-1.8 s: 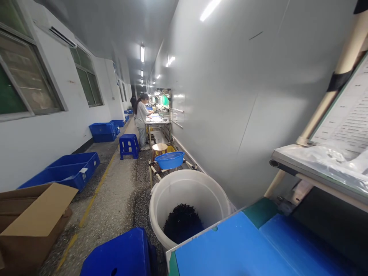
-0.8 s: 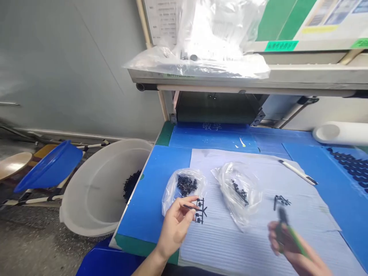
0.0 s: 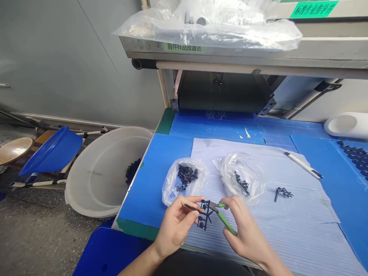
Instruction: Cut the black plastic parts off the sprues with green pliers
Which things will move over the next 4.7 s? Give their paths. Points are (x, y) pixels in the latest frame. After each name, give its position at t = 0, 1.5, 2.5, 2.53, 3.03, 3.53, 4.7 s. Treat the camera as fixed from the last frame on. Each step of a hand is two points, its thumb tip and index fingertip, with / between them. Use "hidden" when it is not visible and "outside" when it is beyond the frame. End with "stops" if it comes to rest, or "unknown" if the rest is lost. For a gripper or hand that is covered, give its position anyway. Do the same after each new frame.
green-handled cutting pliers: (221, 215) (212, 208) (217, 214) (218, 214) (242, 221) (270, 223) (321, 189)
black plastic sprue: (204, 213) (195, 203) (203, 200) (204, 200) (232, 205) (262, 200) hidden
black plastic sprue: (282, 193) (282, 193) (282, 193) (282, 193) (282, 193) (282, 193) (292, 195)
left hand: (197, 210)/(198, 210) (189, 200)/(189, 200) (197, 198)/(196, 198) (198, 198)/(197, 198) (226, 202)/(224, 201) (258, 196)/(253, 195) (182, 165)/(175, 151)
right hand: (232, 227)/(220, 208) (221, 218)/(209, 205) (228, 228)/(214, 210) (229, 229)/(216, 210) (254, 235)/(241, 221) (281, 241)/(267, 217) (303, 194)/(302, 190)

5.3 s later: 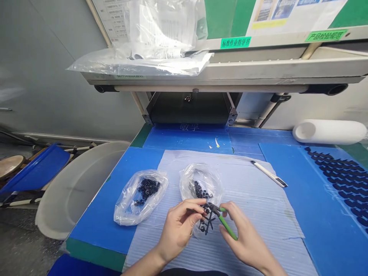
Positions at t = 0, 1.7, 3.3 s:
green-handled cutting pliers: (222, 219) (191, 204) (216, 210)
black plastic sprue: (206, 219) (172, 204) (200, 191)
left hand: (199, 212)/(203, 214) (162, 204)/(167, 205) (195, 189)/(196, 189)
right hand: (224, 222)/(219, 210) (202, 216)/(187, 203) (231, 225)/(214, 206)

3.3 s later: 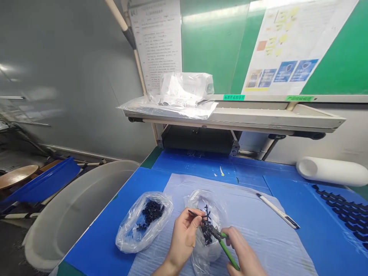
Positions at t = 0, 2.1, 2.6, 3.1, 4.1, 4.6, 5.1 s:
green-handled cutting pliers: (222, 243) hidden hidden hidden (148, 270) (153, 244) (154, 231)
black plastic sprue with two round discs: hidden hidden hidden (156, 248) (114, 260) (128, 228) (136, 215)
left hand: (201, 214)/(202, 215) (154, 180)/(165, 174) unknown

